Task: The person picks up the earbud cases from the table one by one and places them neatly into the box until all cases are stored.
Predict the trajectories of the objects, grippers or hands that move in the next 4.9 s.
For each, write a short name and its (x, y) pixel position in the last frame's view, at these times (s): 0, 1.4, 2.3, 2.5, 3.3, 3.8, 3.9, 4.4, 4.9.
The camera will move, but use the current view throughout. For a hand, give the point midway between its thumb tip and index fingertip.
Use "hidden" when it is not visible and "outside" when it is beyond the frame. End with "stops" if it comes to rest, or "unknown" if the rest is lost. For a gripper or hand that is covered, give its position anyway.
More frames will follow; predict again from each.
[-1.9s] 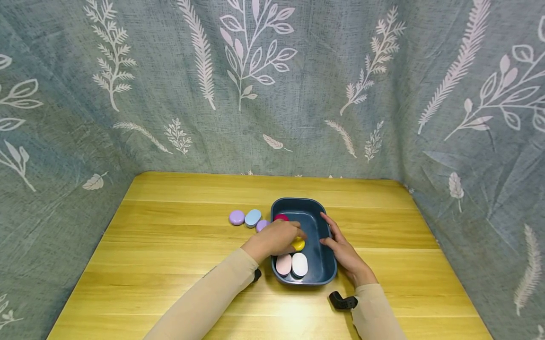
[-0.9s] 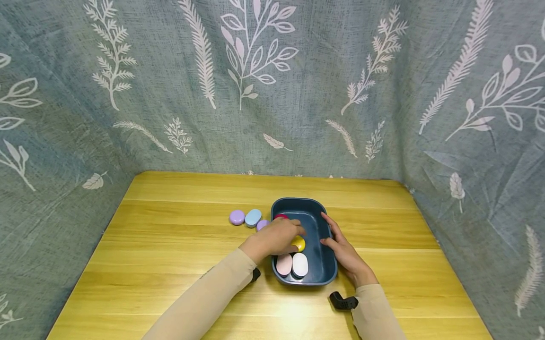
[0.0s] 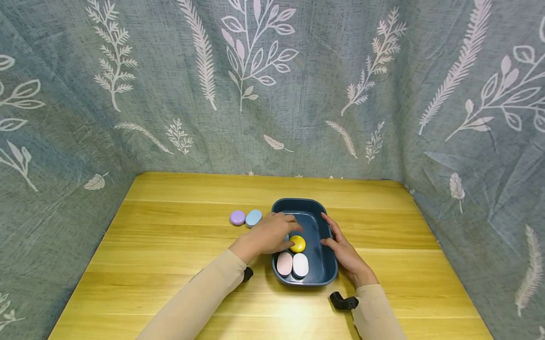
left hand: (304, 235) (280, 222) (267, 219) (266, 219) (266, 218) (266, 218) (266, 217) (269, 214) (272, 213)

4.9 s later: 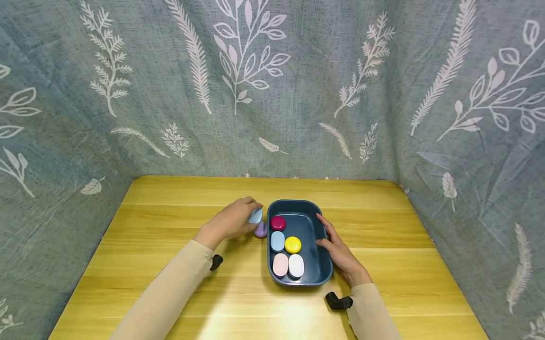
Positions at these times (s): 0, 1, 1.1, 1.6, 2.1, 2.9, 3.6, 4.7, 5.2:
light blue oval earbud case: (255, 215) (264, 215) (265, 215) (269, 215) (272, 216) (278, 218) (280, 221) (287, 223) (289, 225)
left hand: (267, 214) (276, 214) (277, 214) (281, 214) (285, 214) (290, 216) (292, 219) (299, 221) (301, 222)

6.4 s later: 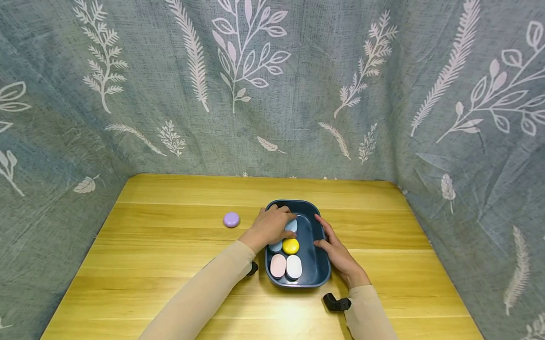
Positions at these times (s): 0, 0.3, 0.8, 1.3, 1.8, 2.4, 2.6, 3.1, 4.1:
left hand: (302, 224) (302, 224) (302, 224) (302, 224) (301, 223) (299, 225) (297, 224) (289, 221) (269, 216)

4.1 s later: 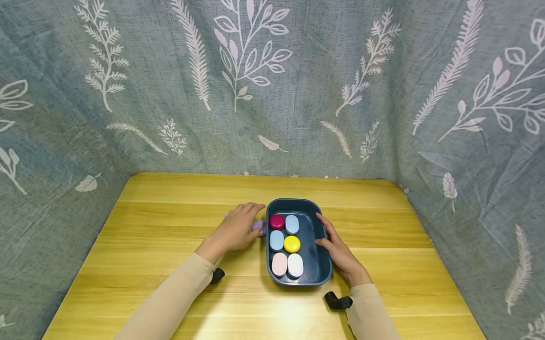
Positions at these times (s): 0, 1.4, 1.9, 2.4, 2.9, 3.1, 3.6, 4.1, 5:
round purple earbud case: (259, 228) (259, 228) (259, 227) (258, 228) (257, 227) (257, 226) (259, 223) (266, 225) (280, 235)
left hand: (270, 215) (271, 225) (270, 225) (270, 226) (269, 224) (269, 223) (270, 221) (276, 222) (290, 232)

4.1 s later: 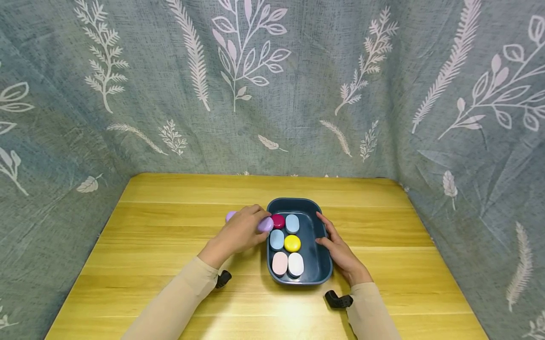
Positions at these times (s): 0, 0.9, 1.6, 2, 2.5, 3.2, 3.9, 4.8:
round purple earbud case: (266, 225) (280, 234) (293, 243) (299, 248) (306, 253) (312, 259) (314, 262) (313, 264)
left hand: (276, 222) (290, 231) (302, 241) (308, 245) (313, 251) (320, 256) (321, 259) (318, 261)

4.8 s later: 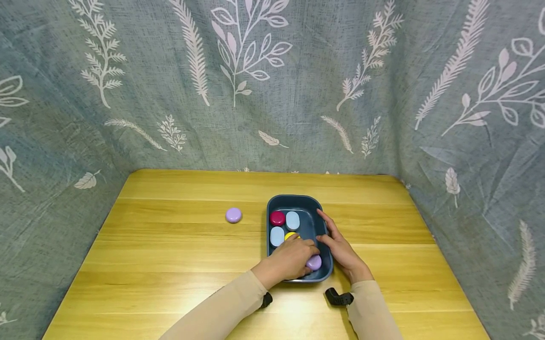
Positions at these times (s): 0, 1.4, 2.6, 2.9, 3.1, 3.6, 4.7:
left hand: (319, 259) (321, 257) (298, 234) (289, 226) (284, 223) (270, 215) (250, 213)

